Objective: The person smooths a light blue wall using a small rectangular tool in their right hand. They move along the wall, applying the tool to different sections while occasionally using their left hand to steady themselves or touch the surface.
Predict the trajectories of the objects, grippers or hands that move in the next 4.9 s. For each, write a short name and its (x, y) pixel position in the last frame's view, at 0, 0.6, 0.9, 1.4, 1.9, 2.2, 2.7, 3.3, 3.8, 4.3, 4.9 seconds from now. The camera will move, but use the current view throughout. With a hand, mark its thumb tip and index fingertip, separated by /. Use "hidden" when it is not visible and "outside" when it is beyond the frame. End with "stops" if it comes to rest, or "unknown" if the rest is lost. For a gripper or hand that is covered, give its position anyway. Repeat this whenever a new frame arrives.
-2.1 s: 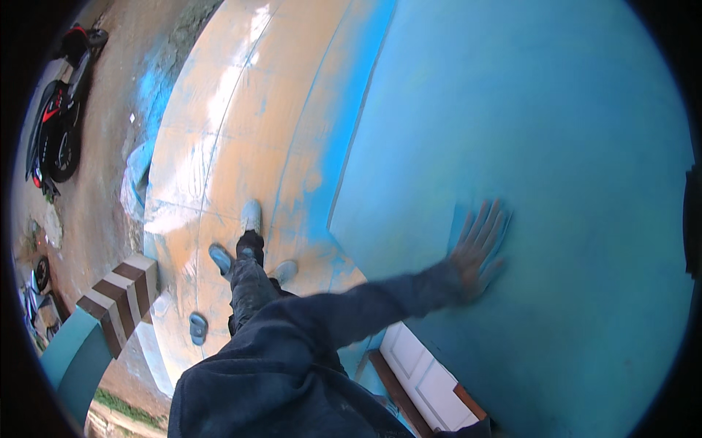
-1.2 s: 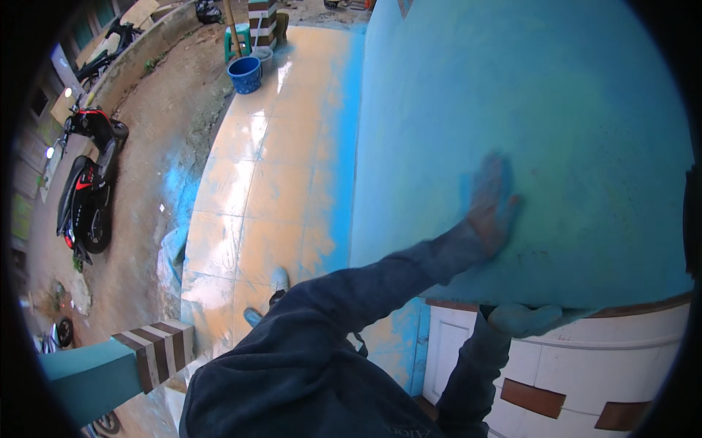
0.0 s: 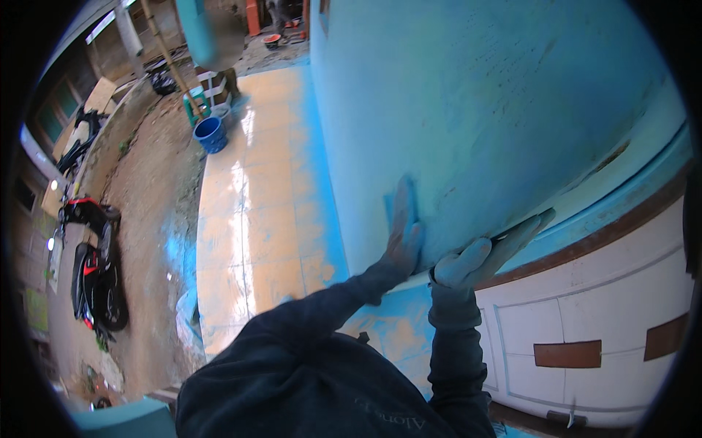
small rectangular blue-dusted sandpaper: (399, 211) (418, 139) (441, 157) (449, 151) (414, 112) (386, 72) (365, 69) (348, 62) (338, 69) (333, 73) (303, 130)
left hand: (425, 209)/(411, 171) (454, 178)/(452, 124) (460, 207)/(480, 156) (459, 196)/(495, 165) (428, 139)/(445, 105) (402, 91)/(402, 61) (375, 72)/(376, 59) (355, 61)/(350, 56) (339, 63)/(338, 67) (334, 62)/(345, 68) (305, 127)/(309, 134)
right hand: (486, 242)/(539, 215) (500, 258)/(539, 241) (475, 254)/(516, 258) (466, 270)/(487, 262) (464, 289)/(472, 278) (471, 310)/(489, 309) (424, 238)/(454, 265) (421, 231)/(447, 266) (405, 239)/(418, 269) (367, 227)/(365, 225) (310, 125)/(311, 128)

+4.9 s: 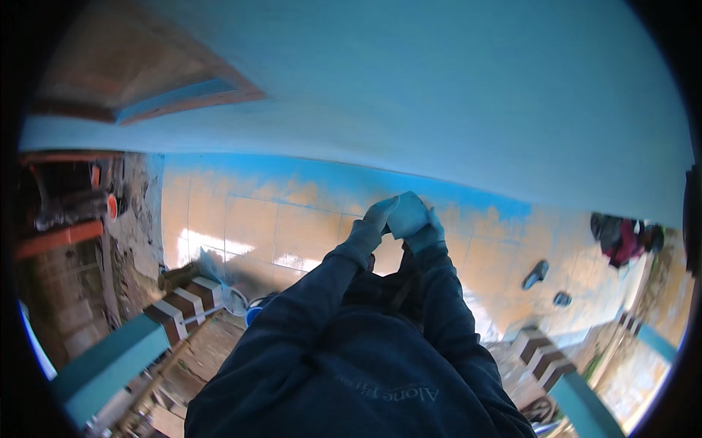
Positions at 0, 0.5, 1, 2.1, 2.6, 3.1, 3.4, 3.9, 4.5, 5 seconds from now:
small rectangular blue-dusted sandpaper: (407, 215) (441, 277) (485, 244) (482, 173) (459, 160) (432, 165) (428, 154) (420, 156) (405, 138) (382, 142)
left hand: (391, 208)/(393, 202) (396, 321)/(385, 315) (390, 317)/(385, 317) (314, 123)/(279, 124) (309, 122)/(293, 120) (312, 122)/(289, 119) (321, 126)/(296, 118) (324, 127)/(300, 119) (329, 127)/(306, 124) (335, 132)/(304, 128)
right hand: (435, 209)/(414, 202) (444, 271)/(442, 272) (485, 236)/(485, 233) (475, 167)/(490, 169) (450, 158)/(470, 162) (425, 160)/(441, 159) (423, 153)/(433, 147) (412, 156)/(411, 147) (399, 146)/(398, 135) (389, 151)/(380, 141)

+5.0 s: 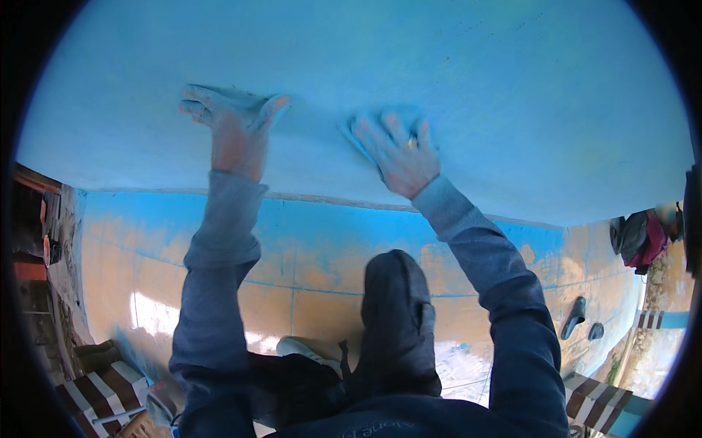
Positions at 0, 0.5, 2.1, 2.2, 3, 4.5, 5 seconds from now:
small rectangular blue-dusted sandpaper: (382, 134) (390, 146) (278, 126) (289, 139) (261, 92) (309, 179) (291, 178)
left hand: (272, 102)/(205, 97) (387, 305)/(384, 290) (402, 300)/(400, 290) (404, 298)/(401, 288) (404, 290)/(402, 283) (403, 288)/(407, 288) (395, 292)/(399, 286)
right hand: (395, 155)/(379, 128) (389, 154)/(369, 131) (296, 132)/(258, 124) (309, 142)/(274, 134) (273, 122)/(238, 104) (319, 185)/(295, 180) (303, 187)/(293, 178)

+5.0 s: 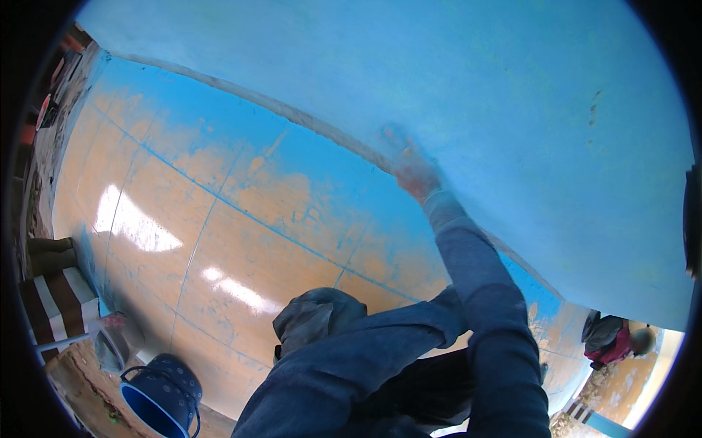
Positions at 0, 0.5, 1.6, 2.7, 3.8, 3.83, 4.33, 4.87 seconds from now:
small rectangular blue-dusted sandpaper: (401, 148) (448, 105) (413, 75) (449, 54) outside outside hidden outside
left hand: (479, 315)/(478, 309) (479, 317)/(482, 312) (474, 308)/(471, 309) (470, 315)/(465, 302) (468, 315)/(467, 302) (469, 314)/(467, 302) (471, 318)/(467, 308) (472, 312)/(470, 307)
right hand: (412, 165)/(404, 149) (442, 129)/(430, 97) (424, 115)/(413, 93) (455, 67)/(427, 23) outside (486, 20)/outside unknown

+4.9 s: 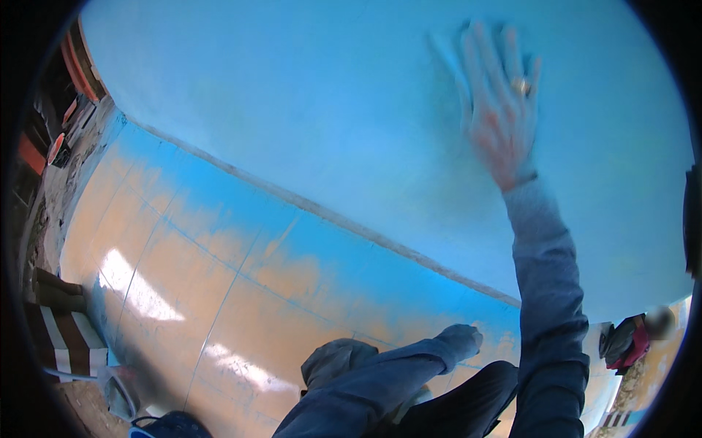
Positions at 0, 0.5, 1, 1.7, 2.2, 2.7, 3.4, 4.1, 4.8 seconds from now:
small rectangular blue-dusted sandpaper: (483, 71) (397, 188) (348, 155) (371, 180) (446, 171) (458, 230) (439, 232) (442, 233) (398, 235)
left hand: (475, 347)/(473, 344) (480, 345)/(481, 338) (480, 343)/(481, 339) (476, 349)/(478, 344) (469, 346)/(467, 343) (469, 347)/(465, 342) (471, 346)/(467, 341) (472, 347)/(469, 344) (458, 349)/(458, 342)
right hand: (463, 97)/(459, 48) (407, 205)/(394, 193) (369, 174)/(356, 159) (384, 207)/(365, 191) (443, 199)/(430, 172) (449, 246)/(440, 224) (430, 244)/(418, 225) (431, 248)/(414, 233) (413, 261)/(405, 254)

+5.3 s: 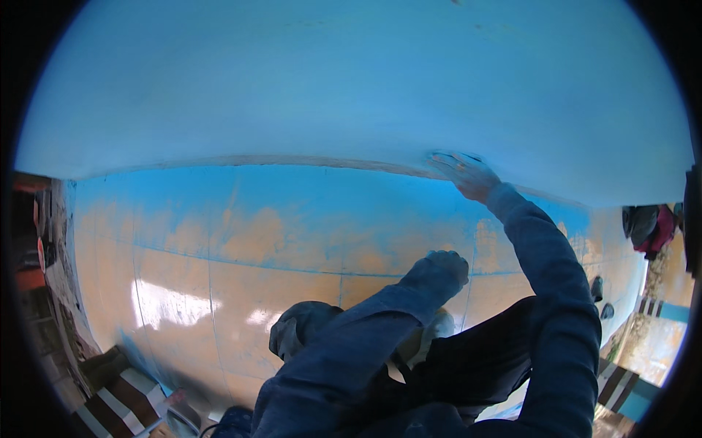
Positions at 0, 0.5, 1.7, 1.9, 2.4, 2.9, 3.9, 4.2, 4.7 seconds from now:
small rectangular blue-dusted sandpaper: (453, 163) (422, 128) (386, 162) (414, 155) (426, 163) (423, 158) (447, 169) (459, 161) (458, 167)
left hand: (463, 278)/(456, 271) (448, 288)/(438, 280) (366, 276)/(364, 264) (371, 277)/(368, 266) (376, 278)/(375, 266) (378, 270)/(371, 267) (381, 270)/(374, 260) (382, 269)/(376, 255) (402, 230)/(392, 217)
right hand: (452, 172)/(429, 161) (415, 148)/(410, 124) (385, 152)/(394, 155) (393, 154)/(406, 153) (409, 159)/(413, 163) (419, 143)/(428, 147) (431, 156)/(430, 160) (437, 150)/(447, 155) (449, 154)/(448, 155)

